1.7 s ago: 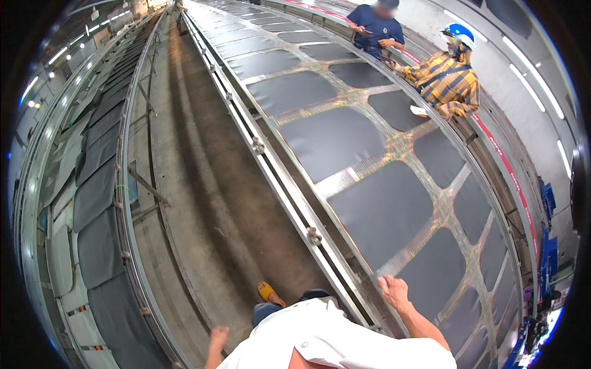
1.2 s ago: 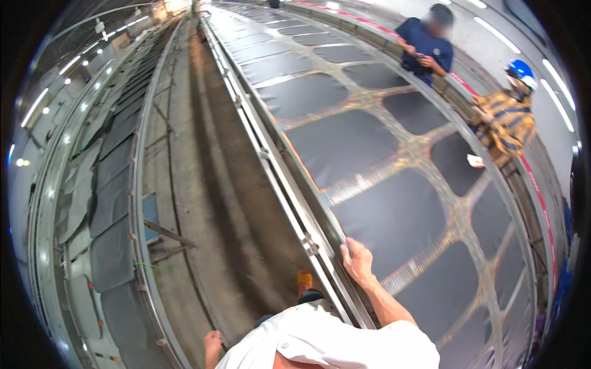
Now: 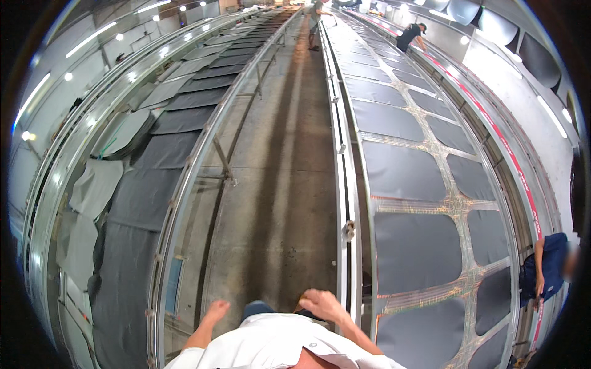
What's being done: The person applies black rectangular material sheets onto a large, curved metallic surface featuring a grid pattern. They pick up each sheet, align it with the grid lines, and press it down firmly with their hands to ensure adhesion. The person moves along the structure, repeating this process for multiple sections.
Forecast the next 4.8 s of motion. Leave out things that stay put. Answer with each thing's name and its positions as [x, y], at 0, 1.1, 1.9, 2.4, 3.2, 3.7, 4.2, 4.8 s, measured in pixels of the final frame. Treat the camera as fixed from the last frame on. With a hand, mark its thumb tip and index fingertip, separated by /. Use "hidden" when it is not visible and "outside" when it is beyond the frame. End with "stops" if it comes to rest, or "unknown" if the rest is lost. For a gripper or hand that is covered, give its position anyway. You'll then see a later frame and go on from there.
left hand: [229, 306]/[226, 306] [253, 156]/[250, 162] [270, 87]/[267, 91] [269, 89]/[266, 94] [277, 57]/[276, 59] [293, 35]/[292, 37] [294, 27]/[294, 31] [295, 20]/[295, 23]
right hand: [303, 299]/[306, 294] [309, 119]/[312, 122] [315, 93]/[318, 101] [312, 68]/[313, 72] [311, 64]/[313, 68] [315, 49]/[316, 51] [312, 51]/[313, 52] [307, 34]/[308, 35]

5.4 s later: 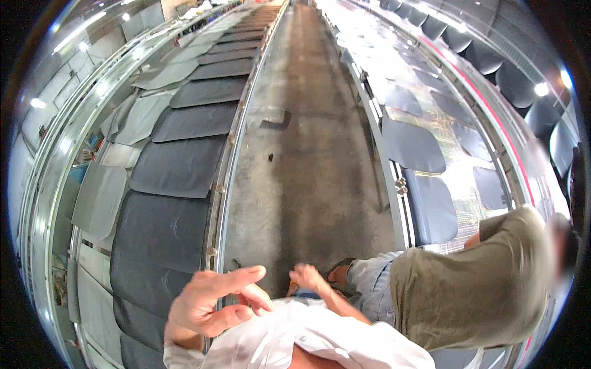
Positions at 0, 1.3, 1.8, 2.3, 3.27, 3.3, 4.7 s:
left hand: [252, 315]/[258, 303] [259, 140]/[256, 147] [269, 80]/[265, 84] [271, 69]/[268, 72] [269, 40]/[267, 42] [269, 40]/[267, 43] [278, 24]/[277, 25]
right hand: [284, 274]/[288, 274] [316, 93]/[314, 99] [306, 47]/[304, 54] [303, 33]/[303, 37] [296, 23]/[296, 27] [296, 22]/[297, 26] [295, 8]/[294, 10]

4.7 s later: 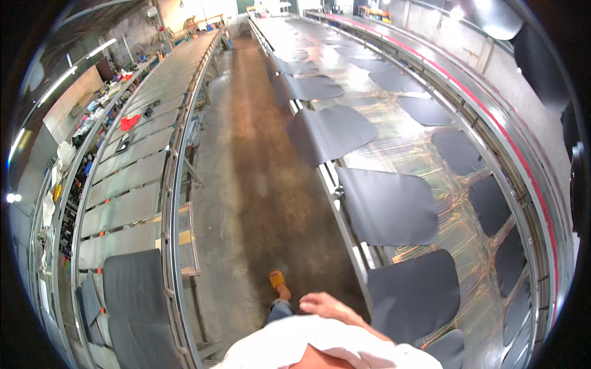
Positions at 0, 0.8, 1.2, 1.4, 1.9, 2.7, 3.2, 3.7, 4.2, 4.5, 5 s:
black rounded-corner material sheet: [289, 55] [289, 55] [289, 55] [289, 55] [289, 55] [283, 58] [283, 54] [281, 44] [281, 41] [283, 38] [285, 32]
left hand: [253, 343]/[251, 348] [220, 216]/[218, 222] [210, 179]/[207, 181] [208, 131]/[207, 135] [224, 89]/[225, 93] [267, 49]/[266, 56] [268, 55]/[267, 59] [275, 50]/[274, 52] [277, 44]/[276, 45] [281, 36]/[279, 37] [283, 31]/[280, 31]
right hand: [301, 306]/[301, 303] [252, 127]/[251, 136] [253, 94]/[247, 101] [254, 77]/[246, 83] [267, 60]/[260, 64] [274, 66]/[272, 68] [276, 58]/[275, 58] [280, 47]/[280, 48] [281, 45]/[279, 44] [285, 41]/[283, 41] [290, 37]/[286, 37]

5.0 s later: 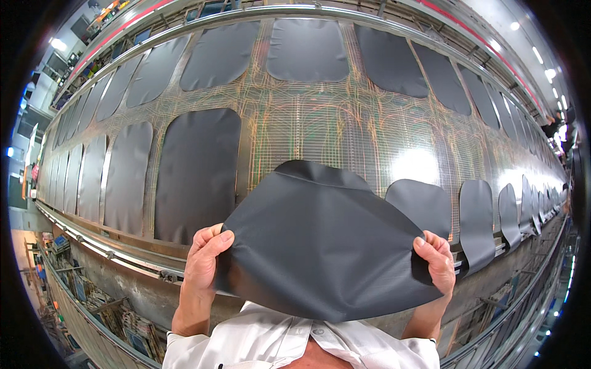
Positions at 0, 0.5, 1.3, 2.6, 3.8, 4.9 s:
black rounded-corner material sheet: [321, 242] [332, 139] [332, 78] [313, 166] [312, 173] [313, 181]
left hand: [231, 231]/[223, 246] [233, 90]/[242, 100] [231, 9]/[232, 15] [260, 206]/[254, 214] [261, 230]/[256, 240] [260, 240]/[256, 250]
right hand: [417, 239]/[426, 255] [438, 120]/[436, 128] [436, 28]/[425, 28] [359, 203]/[358, 205] [362, 225]/[365, 230] [361, 236]/[371, 243]

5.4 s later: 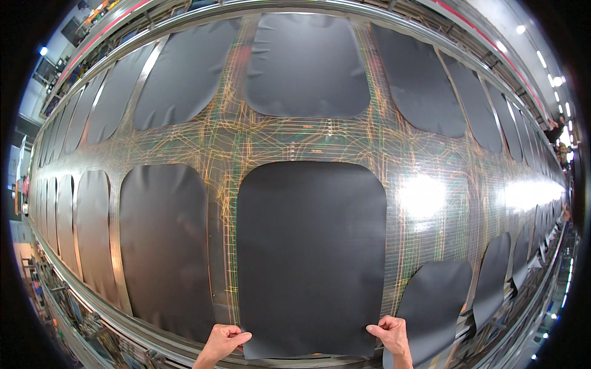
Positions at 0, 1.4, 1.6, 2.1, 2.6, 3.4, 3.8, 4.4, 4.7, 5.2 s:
left hand: [249, 334]/[245, 341] [239, 322]/[232, 329] [240, 323]/[232, 329] [247, 325]/[242, 332] [254, 327]/[249, 334] [221, 220]/[217, 209] [264, 166]/[258, 162] stops
right hand: [368, 326]/[377, 332] [368, 316]/[369, 320] [369, 316]/[369, 320] [370, 314]/[373, 318] [376, 312]/[379, 315] [361, 202]/[365, 184] [339, 176]/[341, 156] [333, 176]/[339, 158] [329, 179]/[339, 156] [298, 230]/[303, 191]

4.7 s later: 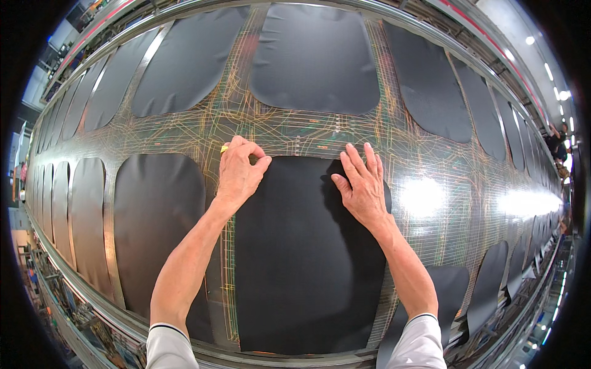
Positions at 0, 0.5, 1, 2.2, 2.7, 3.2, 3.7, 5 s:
left hand: [266, 160]/[259, 159] [264, 159]/[256, 158] [263, 159]/[256, 159] [318, 208]/[310, 168] [292, 185]/[277, 152] [302, 268]/[305, 234] [292, 345]/[305, 324] [291, 253]/[284, 221]
right hand: [334, 176]/[345, 154] [300, 228]/[306, 188] [306, 210]/[308, 175] [320, 200]/[320, 168] [332, 186]/[353, 160] [313, 222]/[353, 203] [329, 295]/[367, 278] [302, 277]/[304, 253]

